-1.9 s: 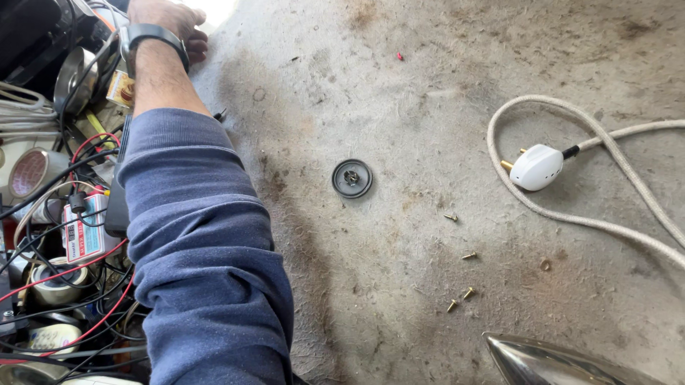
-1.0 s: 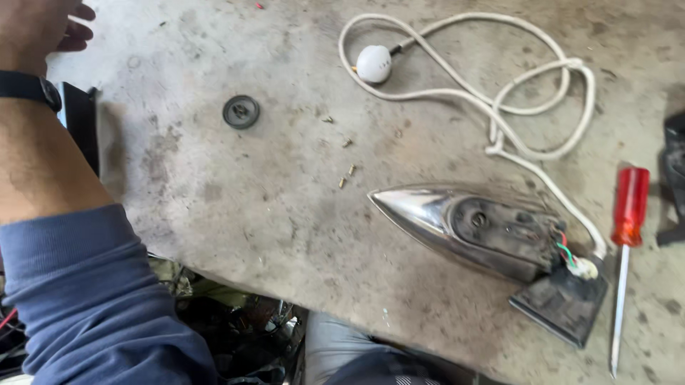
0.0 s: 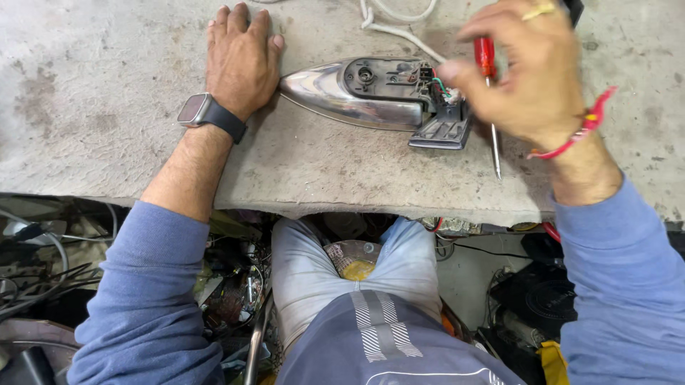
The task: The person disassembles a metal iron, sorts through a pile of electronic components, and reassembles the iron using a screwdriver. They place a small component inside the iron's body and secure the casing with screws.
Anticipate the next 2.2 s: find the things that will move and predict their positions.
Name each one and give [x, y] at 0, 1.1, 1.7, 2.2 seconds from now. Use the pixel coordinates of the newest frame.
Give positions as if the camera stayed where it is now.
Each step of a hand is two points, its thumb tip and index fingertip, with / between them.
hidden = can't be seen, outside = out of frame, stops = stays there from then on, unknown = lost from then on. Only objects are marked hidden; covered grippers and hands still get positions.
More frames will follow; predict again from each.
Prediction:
metal iron body: [372, 94] [454, 97] [423, 76] [423, 76]
round metal tin: hidden hidden [90, 101] [85, 87]
left hand: [283, 39]/[265, 10] [320, 37]/[319, 13] unknown

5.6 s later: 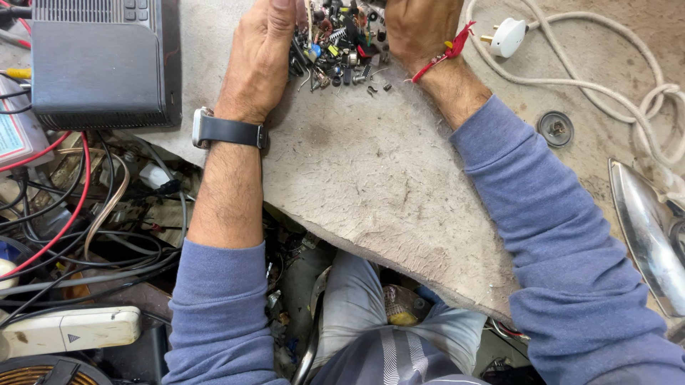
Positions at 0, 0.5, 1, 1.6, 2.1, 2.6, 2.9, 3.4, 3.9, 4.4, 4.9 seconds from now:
pile of small electronic components: [337, 45] [342, 41] [357, 29] [334, 39] [333, 44] [333, 54] [326, 57] [322, 56] [357, 44] [345, 55] [282, 32]
left hand: [279, 10]/[304, 20] outside/[290, 10] [374, 66]/[370, 35] [289, 4]/[282, 4] [290, 21]/[296, 12] [292, 18]/[292, 1] [284, 10]/[284, 1] outside [313, 54]/[329, 51] [285, 37]/[305, 35] [281, 27]/[296, 21]
right hand: outside/[405, 10] outside outside [394, 40]/[384, 32] [380, 46]/[375, 39] [376, 40]/[369, 33] [363, 56]/[358, 49] [369, 54]/[359, 53] [385, 36]/[369, 34] [373, 39]/[365, 29] [374, 16]/[370, 14]

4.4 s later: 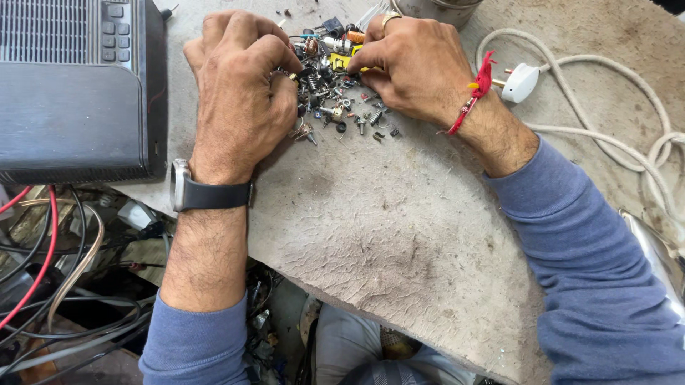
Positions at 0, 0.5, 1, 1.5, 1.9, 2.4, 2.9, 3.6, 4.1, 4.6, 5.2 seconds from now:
metal iron body: [658, 257] [658, 257] [658, 257] [658, 257] [658, 257] [658, 257] [658, 257] outside [599, 325] [529, 283] [571, 319]
pile of small electronic components: [326, 80] [270, 59] stops
small black washer: hidden [358, 58] [345, 63] [341, 60] [433, 131] outside hidden hidden hidden hidden hidden
left hand: [269, 81]/[292, 79] [264, 70]/[281, 65] [339, 89]/[331, 56] [338, 77]/[333, 62] [430, 137]/[436, 135] outside outside [645, 307]/[662, 294] [583, 326]/[583, 320] [548, 313]/[558, 306] [621, 324]/[649, 316]
right hand: [362, 81]/[354, 71] [364, 60]/[359, 57] [355, 63]/[355, 70] [348, 62]/[343, 73] [447, 133]/[432, 121] outside outside outside [610, 374]/[655, 293] unknown

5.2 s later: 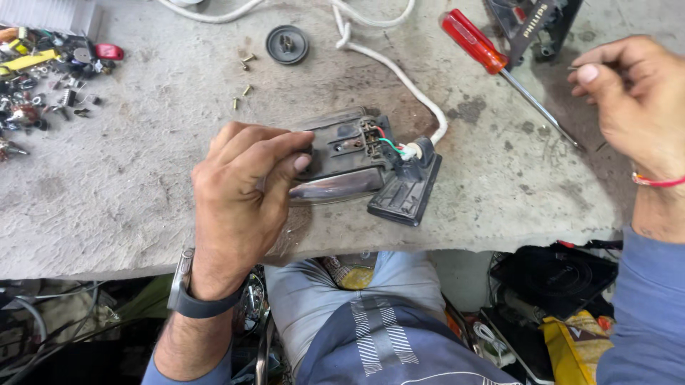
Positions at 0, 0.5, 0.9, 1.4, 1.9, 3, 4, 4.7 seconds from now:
left hand: [304, 156]/[307, 135] [309, 151]/[318, 133] [310, 154]/[316, 132] [314, 171]/[329, 144] [311, 166]/[323, 142] [314, 165]/[322, 144] [320, 147]/[326, 137] [246, 56]/[244, 32]
right hand: [577, 70]/[579, 61] [378, 145]/[358, 135] [345, 159]/[334, 149] [353, 153]/[338, 146] [354, 150]/[341, 144] [350, 144]/[330, 129] unknown

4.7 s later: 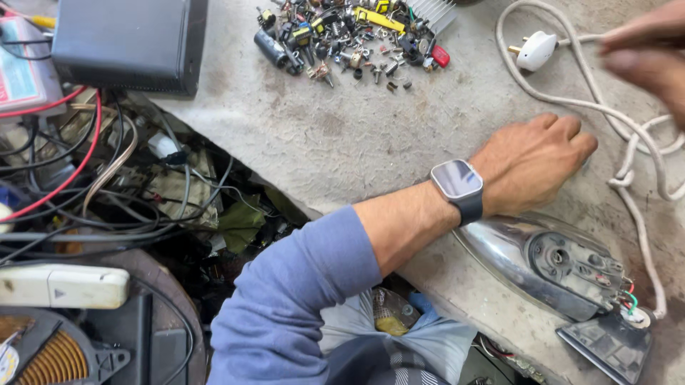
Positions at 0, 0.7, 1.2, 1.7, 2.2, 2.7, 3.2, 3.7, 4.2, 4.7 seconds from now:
pile of small electronic components: [348, 41] [341, 42] [338, 46] [344, 43] [338, 38] [333, 32] [331, 35] [321, 31] [313, 39] [338, 51]
flat yellow plastic strip: [380, 20] [380, 20] [380, 20] [380, 20] [372, 17] [365, 8] hidden hidden hidden hidden
left hand: [562, 159]/[576, 143] [563, 185]/[572, 169] [558, 191]/[561, 180] [551, 197]/[556, 188] [554, 190]/[562, 180] [551, 190]/[563, 175] [554, 184]/[555, 174] [555, 182]/[552, 173] [556, 175]/[555, 165] [562, 164]/[573, 154]

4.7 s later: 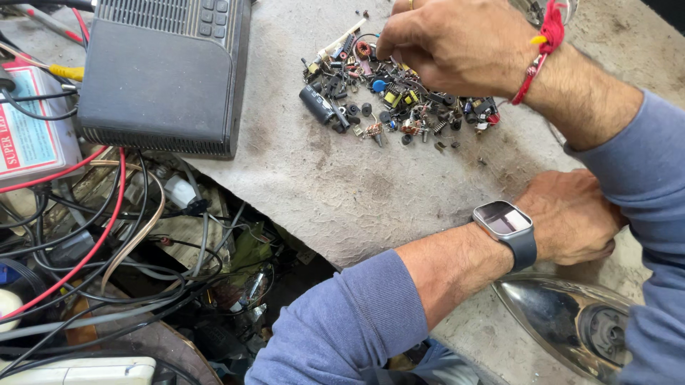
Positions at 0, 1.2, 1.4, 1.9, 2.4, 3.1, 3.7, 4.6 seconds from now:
pile of small electronic components: [385, 94] [388, 95] [374, 80] [399, 91] [379, 95] [396, 89] [390, 89] [395, 91]
left hand: [607, 230]/[615, 219] [577, 228]/[577, 225] [570, 230]/[574, 225] [563, 232]/[558, 230] [574, 235]/[576, 227] [587, 237]/[589, 227] [566, 243]/[572, 231] [567, 251]/[585, 232]
right hand: [392, 55]/[383, 51] [376, 77]/[364, 56] [379, 125]/[369, 100] [376, 68]/[373, 47] [351, 73]/[355, 59] [417, 83]/[406, 71] [392, 64]/[392, 48] [395, 100]/[414, 70]

